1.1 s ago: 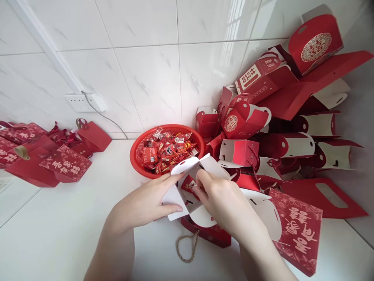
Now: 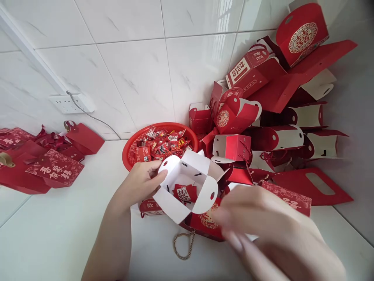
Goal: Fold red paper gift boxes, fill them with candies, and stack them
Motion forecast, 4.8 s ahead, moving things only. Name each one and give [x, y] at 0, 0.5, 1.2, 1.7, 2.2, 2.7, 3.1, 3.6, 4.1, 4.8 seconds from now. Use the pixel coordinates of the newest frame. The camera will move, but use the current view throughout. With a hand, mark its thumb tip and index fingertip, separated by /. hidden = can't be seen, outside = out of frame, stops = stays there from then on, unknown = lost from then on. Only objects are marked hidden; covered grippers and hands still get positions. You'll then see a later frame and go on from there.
red gift box with gold emblem and red cord: [186, 186] [182, 164] [208, 151] [195, 176] [197, 179] [193, 174] [194, 174] [193, 169] [174, 153] [172, 175]
small red wrapped candy: hidden hidden hidden hidden [158, 163] [147, 151] [199, 178] hidden hidden hidden
left hand: [166, 172]/[154, 181] [152, 168]/[137, 185] [159, 170]/[158, 160] [159, 168]/[158, 171] [162, 166]/[163, 164] [153, 153]/[153, 148] [177, 171]/[178, 150] [179, 188]/[167, 143] unknown
right hand: [233, 222]/[217, 215] [213, 166]/[211, 140] [239, 153]/[245, 126] [218, 165]/[211, 149] [218, 166]/[217, 151] [214, 170]/[215, 147] [219, 168]/[214, 147] [218, 156]/[219, 147] [192, 165]/[181, 154] [191, 176]/[181, 184]

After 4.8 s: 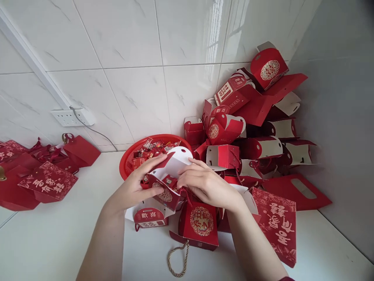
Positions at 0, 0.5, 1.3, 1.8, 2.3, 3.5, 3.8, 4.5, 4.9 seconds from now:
red gift box with gold emblem and red cord: [169, 183] [156, 170] [148, 160] [113, 156] [141, 168] [154, 166] [151, 165] [131, 164] [121, 161]
red floral gift box: [276, 222] [276, 222] [274, 210] [297, 206] [331, 250] stops
red gift box with gold rope handle: [199, 223] [199, 223] [199, 223] [199, 223] [199, 223] [300, 192] [321, 185] [307, 191] [307, 191]
red and white printed gift box with red cord: [149, 215] [149, 215] [149, 215] [149, 215] [149, 215] [149, 215] [149, 215] [149, 215] [156, 209]
left hand: [165, 188]/[165, 159] [156, 176]/[154, 162] [145, 168]/[135, 153] [114, 162]/[92, 142] [139, 176]/[127, 158] [152, 173]/[141, 155] [150, 174]/[136, 155] [132, 172]/[115, 152] [124, 169]/[101, 148]
right hand: [187, 182]/[178, 190] [197, 181]/[187, 171] [256, 226]/[254, 207] [300, 242]/[305, 235] [293, 245]/[299, 241] unknown

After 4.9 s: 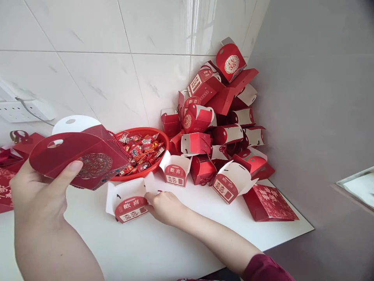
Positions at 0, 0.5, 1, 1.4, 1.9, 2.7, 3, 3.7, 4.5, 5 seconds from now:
red gift box with gold emblem and red cord: [83, 155] [104, 155] [150, 208] [140, 217] [149, 207] [149, 206] [149, 205] [146, 208] [114, 216] [92, 212]
red and white printed gift box with red cord: [130, 201] [225, 150] stops
left hand: [87, 162]/[56, 143] [104, 161]/[84, 145] [150, 231]/[145, 211] [134, 231]/[138, 196] [151, 202]/[158, 197] [146, 201]/[142, 186] [145, 201]/[152, 194] [157, 225]/[156, 202] [124, 216]/[113, 196] [97, 216]/[106, 196]
right hand: [147, 206]/[148, 202] [233, 163]/[232, 161] [215, 179]/[219, 168] [151, 235]/[147, 209] [160, 225]/[158, 218] [167, 210]/[162, 197] [164, 218]/[157, 211] [166, 216]/[158, 206] [169, 213]/[160, 205] [169, 214]/[161, 207]

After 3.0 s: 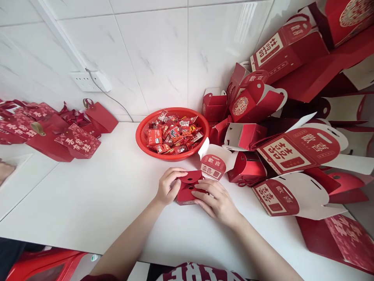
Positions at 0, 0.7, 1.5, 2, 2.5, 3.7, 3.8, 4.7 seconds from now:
red gift box with gold emblem and red cord: [188, 187] [186, 189] [157, 186] [137, 176] [128, 163] [113, 134] [115, 131] [115, 121]
left hand: [179, 180]/[187, 175] [188, 205]/[190, 184] [160, 187]/[152, 167] [138, 179]/[145, 164] [129, 161]/[120, 151] [115, 129]/[112, 126] [121, 127]/[115, 123] [124, 129]/[117, 119]
right hand: [197, 202]/[192, 194] [199, 200]/[193, 190] [203, 199]/[196, 189] [202, 200]/[195, 191] [202, 199]/[194, 190] [202, 194]/[194, 189] [202, 192]/[194, 187] [200, 191]/[192, 189]

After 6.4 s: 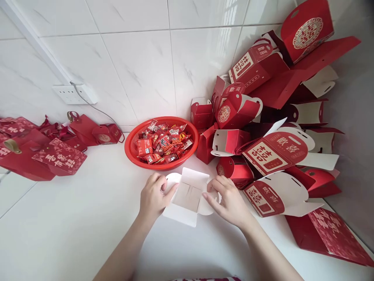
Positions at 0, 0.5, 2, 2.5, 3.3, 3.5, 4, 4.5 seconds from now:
small red and white printed gift box: [187, 196] [188, 199] [193, 185] [201, 196] [201, 205] [199, 206] [196, 199] [187, 187]
left hand: [175, 184]/[163, 191] [176, 189]/[165, 197] [191, 204]/[195, 208] [196, 214]/[198, 220] [198, 223]/[201, 195] [198, 231]/[193, 181] [195, 222]/[186, 175] [185, 204]/[180, 170]
right hand: [206, 193]/[210, 194] [199, 197]/[210, 211] [199, 205]/[198, 208] [211, 187]/[203, 179] [208, 185]/[205, 188] [204, 186]/[201, 188] [211, 176]/[196, 184] [192, 202]/[191, 184]

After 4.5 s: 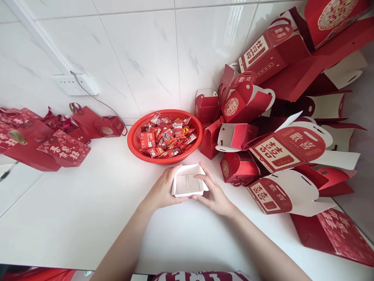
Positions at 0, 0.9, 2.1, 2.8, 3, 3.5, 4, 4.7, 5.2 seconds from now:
red candy packet with white label: hidden hidden [159, 140] [185, 152] [184, 153] [185, 161] [187, 174] [190, 190] [194, 190]
left hand: [187, 197]/[183, 164] [160, 151]/[153, 149] [161, 141]/[163, 131] [184, 155]/[181, 141] [189, 159]/[189, 153] [185, 157]/[186, 153] [187, 170]/[187, 164] [176, 168]/[180, 168] [173, 156]/[173, 160]
right hand: [194, 196]/[194, 178] [212, 182]/[211, 170] [212, 181]/[212, 171] [188, 156]/[186, 151] [190, 157]/[190, 154] [186, 170]/[183, 164] [188, 165]/[183, 156] [197, 185]/[193, 193] [196, 174]/[194, 178]

